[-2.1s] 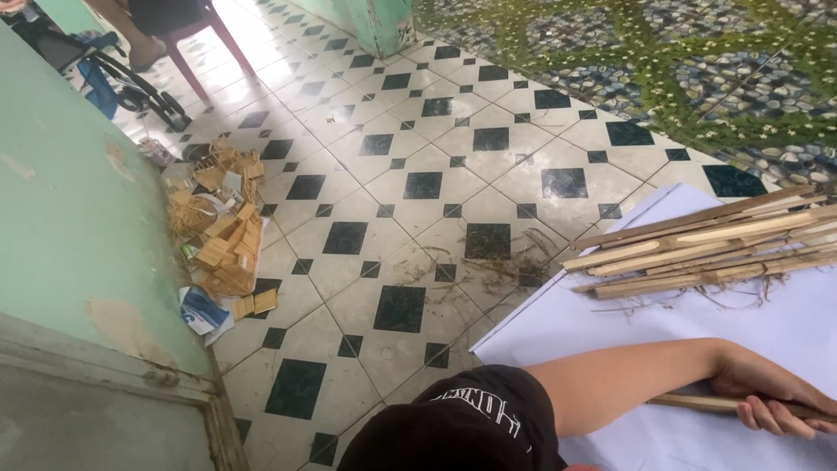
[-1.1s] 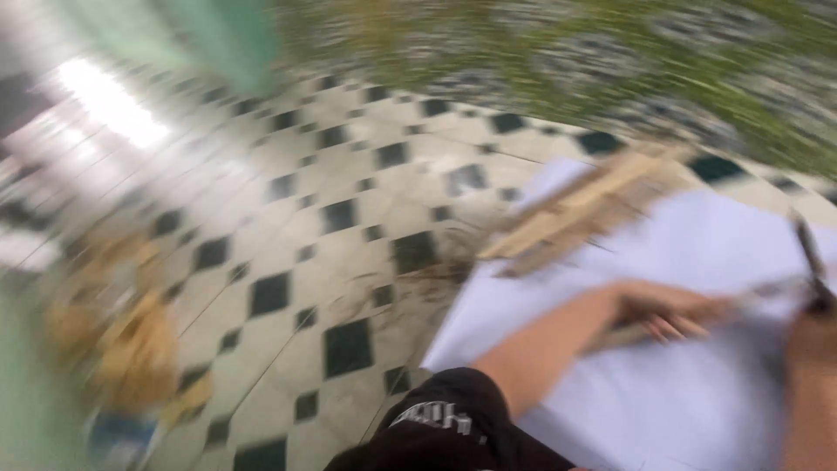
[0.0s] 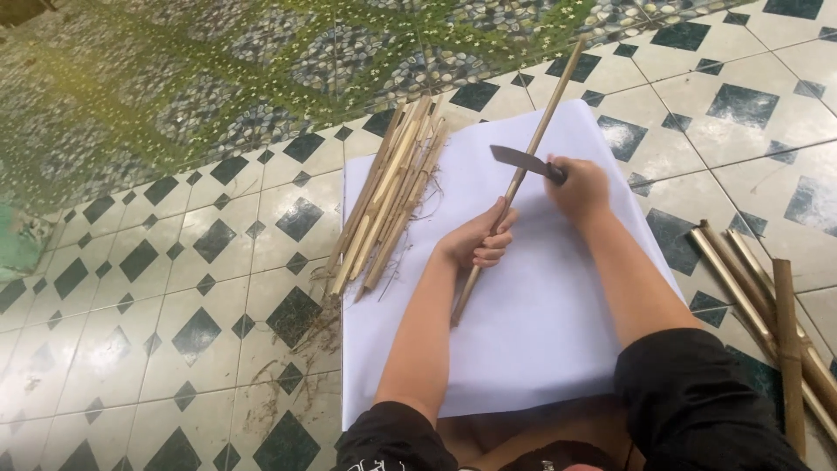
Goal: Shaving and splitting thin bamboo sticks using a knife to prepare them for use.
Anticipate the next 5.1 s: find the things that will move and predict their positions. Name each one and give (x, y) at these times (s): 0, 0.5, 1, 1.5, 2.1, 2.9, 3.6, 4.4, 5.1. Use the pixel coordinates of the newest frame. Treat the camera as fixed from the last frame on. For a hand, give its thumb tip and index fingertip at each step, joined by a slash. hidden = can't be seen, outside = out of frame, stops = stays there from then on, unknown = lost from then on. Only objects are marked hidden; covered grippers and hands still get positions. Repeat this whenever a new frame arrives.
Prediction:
thin bamboo strip: (517, 183) (529, 191) (527, 188) (515, 183) (482, 169) (484, 211) (467, 248) (481, 251) (474, 252)
black-handled knife: (532, 164) (553, 139) (554, 146) (596, 137) (501, 160) (488, 196) (497, 229) (501, 221) (490, 244)
left hand: (500, 191)/(502, 227) (511, 198)/(507, 234) (508, 195)/(511, 232) (496, 190)/(505, 223) (473, 190)/(489, 205) (478, 227)/(484, 236) (457, 274)/(478, 268) (462, 279)/(480, 284) (456, 280)/(472, 286)
right hand: (554, 164)/(559, 176) (564, 159)/(567, 163) (571, 155)/(574, 165) (580, 148)/(593, 144) (529, 183)/(532, 169) (523, 222)/(526, 211) (528, 240)/(539, 244) (530, 240)/(541, 241) (521, 239)/(535, 250)

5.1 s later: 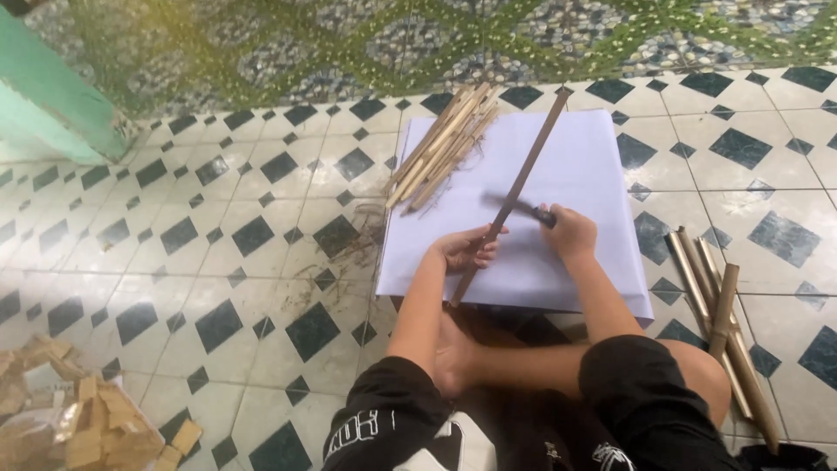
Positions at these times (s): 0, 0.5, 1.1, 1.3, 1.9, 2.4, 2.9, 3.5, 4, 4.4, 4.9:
thin bamboo strip: (511, 200) (515, 205) (512, 205) (509, 204) (501, 195) (510, 207) (514, 241) (525, 213) (503, 198) (467, 197) (410, 142)
black-handled knife: (522, 208) (527, 195) (528, 193) (540, 180) (627, 169) (590, 175) (586, 169) (585, 162) (598, 156) (630, 161) (627, 161)
left hand: (491, 221)/(503, 229) (492, 222)/(495, 235) (492, 219)/(490, 234) (491, 219)/(492, 234) (487, 215)/(504, 219) (491, 224)/(506, 229) (516, 235)/(521, 241) (529, 228)/(535, 222) (497, 201)/(501, 194) (453, 194)/(462, 190) (417, 154)/(432, 147)
right hand: (550, 208)/(559, 220) (554, 209)/(558, 218) (558, 213)/(563, 219) (559, 210)/(565, 215) (594, 193)/(582, 213) (567, 198)/(560, 202) (568, 193)/(564, 185) (562, 186)/(552, 189) (570, 179)/(563, 180) (583, 180)/(579, 176) (585, 182)/(579, 180)

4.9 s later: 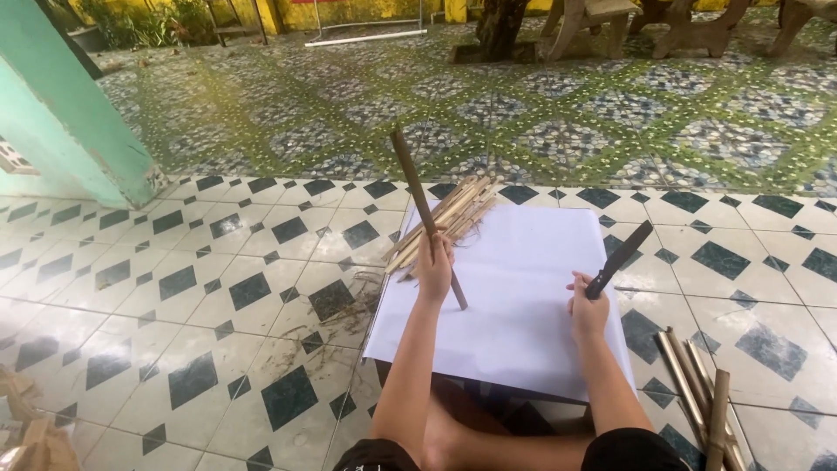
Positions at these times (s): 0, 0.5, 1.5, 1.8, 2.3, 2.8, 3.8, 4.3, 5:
thin bamboo strip: (430, 222) (470, 209) (551, 270) (551, 278) (537, 279) (541, 287) (528, 284) stops
black-handled knife: (616, 263) (602, 260) (538, 262) (535, 266) (532, 272) (532, 276) (531, 279) (521, 282) (528, 284)
left hand: (436, 233)/(449, 229) (467, 281)/(471, 283) (500, 295)/(487, 308) (493, 290)/(483, 313) (487, 288)/(482, 308) (500, 293)/(488, 301) (501, 300)/(495, 299) stops
right hand: (580, 277)/(574, 275) (574, 278)/(563, 282) (551, 295)/(560, 298) (542, 289)/(560, 298) (543, 290)/(558, 308) (541, 292)/(559, 309) (541, 295)/(557, 313) (532, 304)/(550, 315) (541, 308)/(560, 321)

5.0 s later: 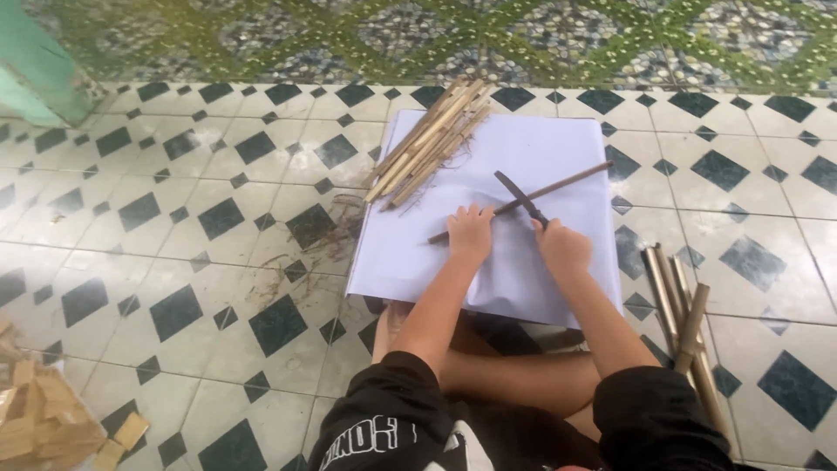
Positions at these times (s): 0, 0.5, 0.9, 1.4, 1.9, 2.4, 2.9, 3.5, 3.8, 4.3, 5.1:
black-handled knife: (523, 200) (519, 206) (520, 207) (530, 204) (523, 206) (526, 206) (528, 206) (526, 208) (551, 193) (564, 191) (592, 183)
right hand: (536, 226)/(555, 239) (535, 226)/(554, 238) (537, 228)/(556, 240) (547, 223)/(564, 236) (541, 225)/(558, 237) (545, 227)/(564, 239) (547, 227)/(565, 238) (552, 225)/(566, 238) (563, 219)/(580, 235) (573, 217)/(589, 232) (596, 207)/(609, 226)

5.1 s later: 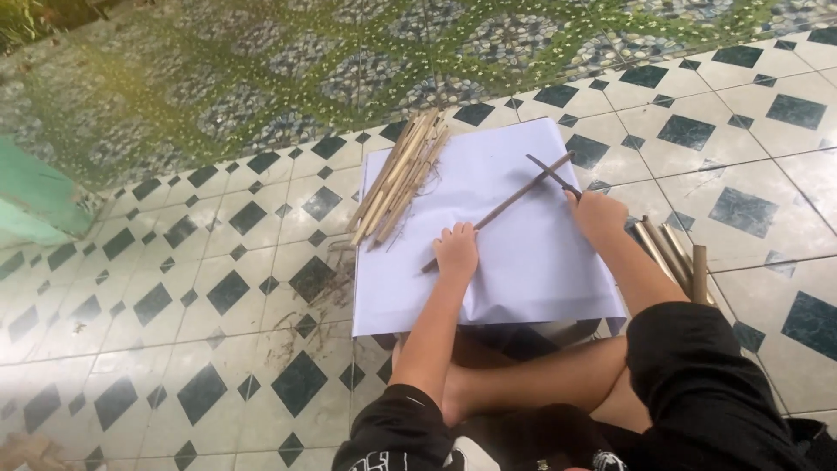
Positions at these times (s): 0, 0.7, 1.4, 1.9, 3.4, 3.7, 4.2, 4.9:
thin bamboo strip: (498, 211) (496, 211) (495, 214) (476, 222) stops
black-handled knife: (556, 177) (554, 179) (494, 216) (479, 231) (509, 213) (518, 205) (534, 197) (558, 184)
left hand: (477, 233)/(470, 238) (478, 229)/(470, 235) (470, 232)/(461, 235) (453, 243)/(444, 244) stops
right hand: (564, 198)/(583, 214) (573, 191)/(590, 204) (507, 233)/(527, 242) (496, 247)/(516, 251) (523, 235)/(543, 243) (533, 229)/(551, 237) (548, 219)/(567, 227) (572, 202)/(592, 214)

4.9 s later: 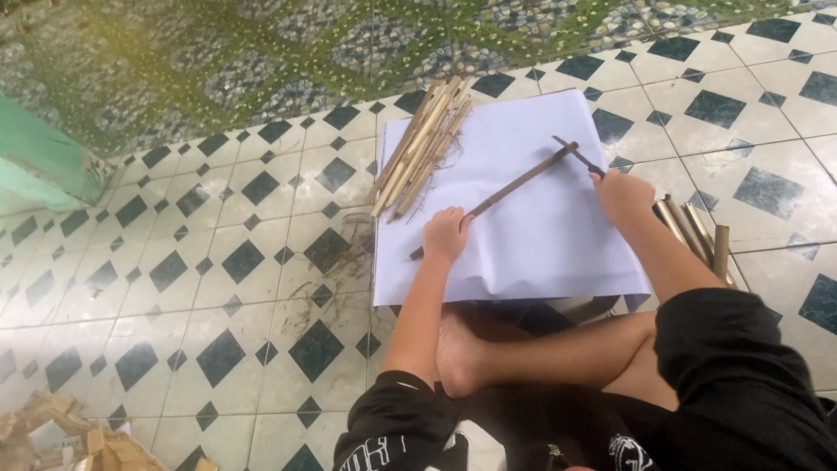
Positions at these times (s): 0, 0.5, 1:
black-handled knife: (579, 157) (556, 170) (519, 192)
right hand: (593, 176)/(613, 190) (565, 194)/(584, 203) (534, 212)/(556, 221)

